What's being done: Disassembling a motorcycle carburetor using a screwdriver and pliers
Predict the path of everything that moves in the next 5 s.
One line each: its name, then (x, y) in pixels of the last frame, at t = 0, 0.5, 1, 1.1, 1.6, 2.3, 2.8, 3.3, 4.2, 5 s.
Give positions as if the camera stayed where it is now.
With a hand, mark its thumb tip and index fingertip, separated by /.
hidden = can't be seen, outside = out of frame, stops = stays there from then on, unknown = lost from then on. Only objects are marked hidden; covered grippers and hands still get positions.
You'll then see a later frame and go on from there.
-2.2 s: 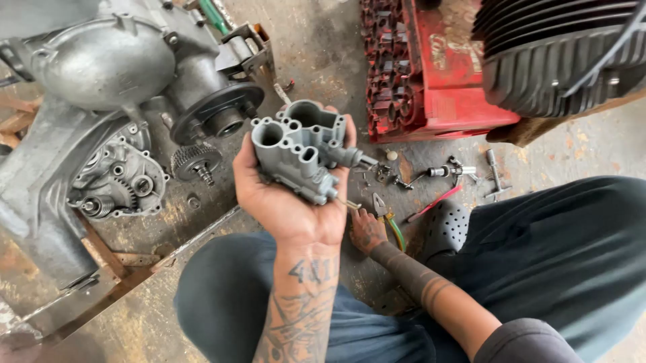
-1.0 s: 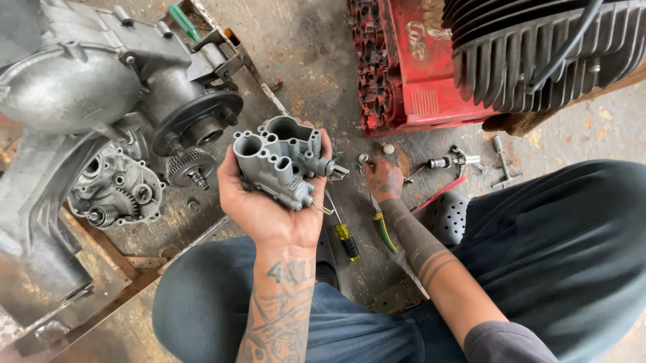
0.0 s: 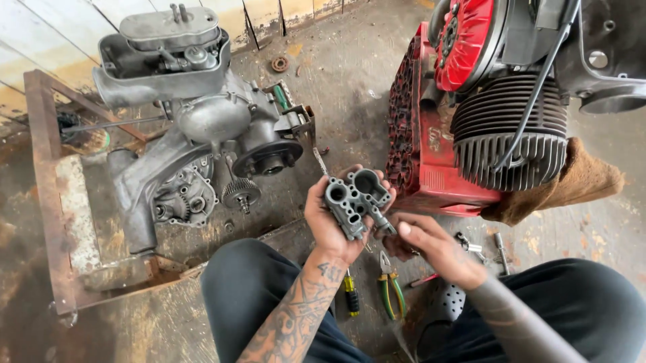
grey metal carburetor body: (356, 202) (382, 209) (385, 210) (386, 209) (381, 208) (387, 209) (366, 200) stops
small metal carburetor fitting: hidden hidden hidden hidden hidden (406, 232) (407, 245) (406, 244) (398, 250) (398, 246)
left hand: (323, 174)/(357, 162) (353, 185)/(384, 176) (356, 187)/(390, 178) (356, 187)/(390, 178) (350, 185)/(384, 177) (358, 190)/(388, 178) (335, 177)/(366, 166) stops
right hand: (399, 223)/(386, 240) (401, 226)/(396, 246) (407, 232)/(401, 251) (406, 234)/(400, 252) (407, 238)/(401, 258) (406, 243)/(404, 258) (406, 253)/(399, 259) (410, 247)/(391, 250) (407, 258)/(403, 243) (411, 246)/(406, 240)

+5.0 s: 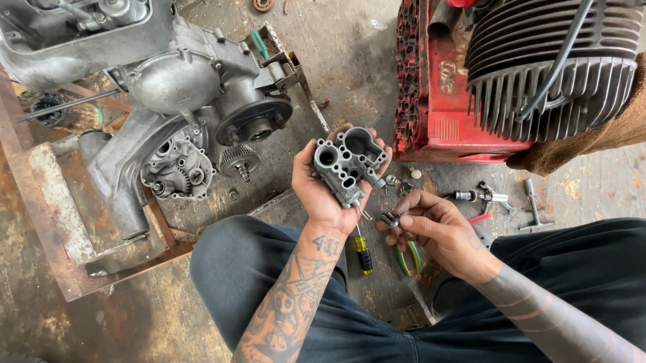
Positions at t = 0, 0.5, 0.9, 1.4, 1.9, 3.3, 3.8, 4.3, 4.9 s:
small metal carburetor fitting: (391, 220) (394, 228) (399, 228) (401, 229) (399, 229) (393, 241) (391, 244) (399, 231) (394, 226)
right hand: (406, 219)/(401, 212) (408, 227)/(404, 219) (412, 226)/(406, 211) (415, 228)/(395, 220) (413, 229)/(396, 220) (404, 237)/(382, 237) (398, 239)/(381, 243) (408, 225)/(384, 224) (401, 221)/(384, 220)

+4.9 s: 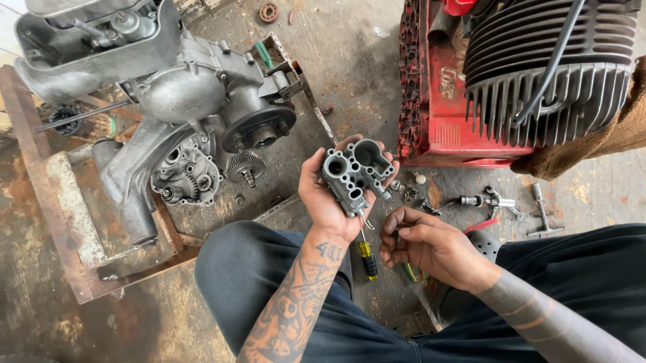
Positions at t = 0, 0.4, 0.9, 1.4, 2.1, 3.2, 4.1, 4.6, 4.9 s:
grey metal carburetor body: (355, 175) (354, 175) (354, 177) (353, 174) (352, 174) (382, 189) (440, 195) (437, 205) (433, 208)
left hand: (318, 148)/(356, 133) (318, 148)/(354, 134) (318, 149)/(354, 135) (317, 146)/(353, 131) (315, 146)/(352, 131) (352, 161)/(389, 148) (416, 214)/(423, 158) (435, 251)/(424, 164) (436, 251)/(422, 166)
right hand: (403, 229)/(387, 228) (408, 232)/(391, 221) (406, 224)/(386, 217) (406, 229)/(379, 225) (418, 220)/(392, 216) (408, 206)/(396, 219) (493, 187)/(470, 187) (486, 194)/(466, 189) (476, 198)/(461, 195)

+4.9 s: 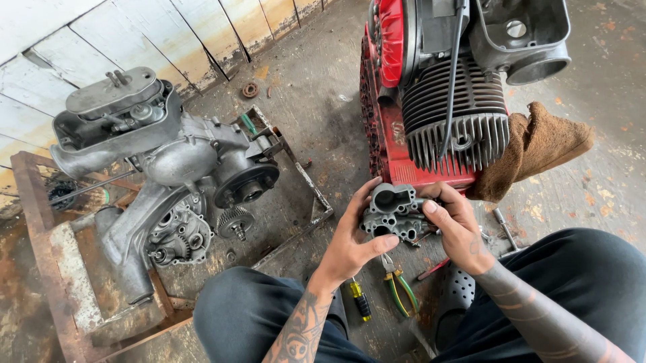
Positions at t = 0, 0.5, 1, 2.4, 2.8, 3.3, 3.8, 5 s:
grey metal carburetor body: (395, 213) (348, 195) (319, 178) (303, 199) (305, 200) (307, 201) (307, 205) (321, 205)
left hand: (399, 243)/(381, 180) (351, 199)/(348, 175) (304, 188)/(323, 178) (292, 201)/(308, 195) (291, 201)/(311, 197) (290, 201)/(312, 198) (279, 200)/(308, 199) (308, 209)/(320, 198)
right hand: (426, 201)/(416, 201) (418, 187)/(401, 194) (388, 223)/(383, 208) (389, 229)/(387, 221) (378, 228)/(378, 218) (386, 232)/(381, 221) (384, 237)/(384, 224) (361, 296)/(359, 283)

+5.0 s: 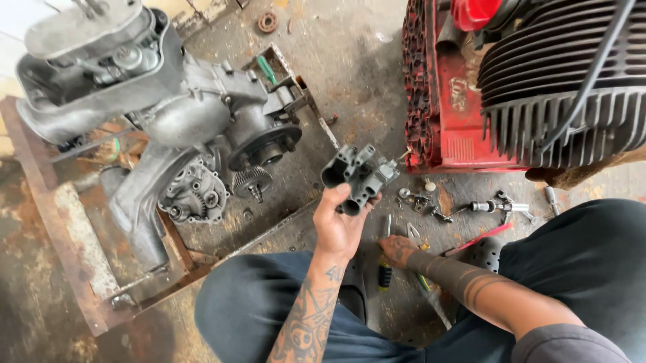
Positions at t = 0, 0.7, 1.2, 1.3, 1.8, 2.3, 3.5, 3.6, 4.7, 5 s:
grey metal carburetor body: (358, 178) (331, 174) (379, 182) (403, 203) (439, 234) (458, 239) (432, 219) (436, 225) (445, 276) (396, 248)
screwdriver with yellow and black handle: (386, 256) (402, 243) hidden hidden hidden hidden hidden hidden outside outside
left hand: (341, 183)/(357, 168) (318, 191)/(327, 153) (363, 201)/(367, 139) (384, 220)/(386, 162) (430, 233)/(445, 207) (478, 263)/(446, 204) (465, 262)/(396, 188) (471, 270)/(404, 190) (471, 302)/(409, 243) (431, 291)/(360, 211)
right hand: (381, 257)/(379, 243) (379, 229)/(372, 216) (431, 239)/(428, 232) (466, 245)/(463, 229) (490, 275)/(486, 263) (515, 263)/(511, 257) (489, 257)/(494, 255) (489, 255)/(490, 261) (497, 273)/(477, 249) (484, 276)/(481, 252)

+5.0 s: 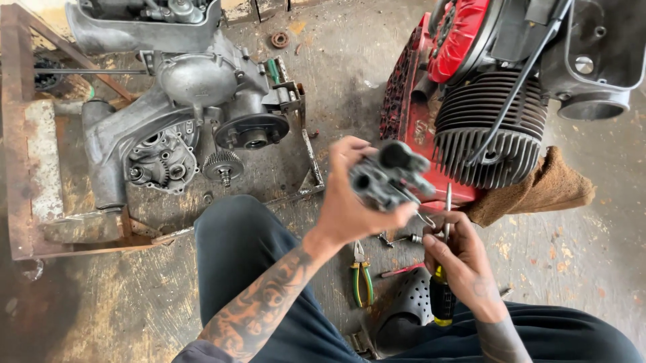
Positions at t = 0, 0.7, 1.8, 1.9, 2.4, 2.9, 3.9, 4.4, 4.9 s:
grey metal carburetor body: (390, 176) (341, 143) (338, 160) (340, 156) (358, 166) (361, 169) stops
screwdriver with yellow and black handle: (443, 260) (498, 304) (450, 255) (451, 258) (455, 263) (453, 260) (452, 256) (454, 255) (457, 246)
left hand: (407, 208)/(371, 149) (323, 142)/(358, 136) (348, 197)/(326, 127) (352, 195)/(327, 126) (372, 204)/(349, 136) stops
right hand: (431, 240)/(431, 223) (491, 311)/(489, 289) (454, 261)/(424, 216) (459, 270)/(432, 226) (460, 271)/(428, 234) (457, 271)/(431, 236) (457, 278)/(459, 247) (462, 270)/(461, 247) (435, 266)/(461, 247)

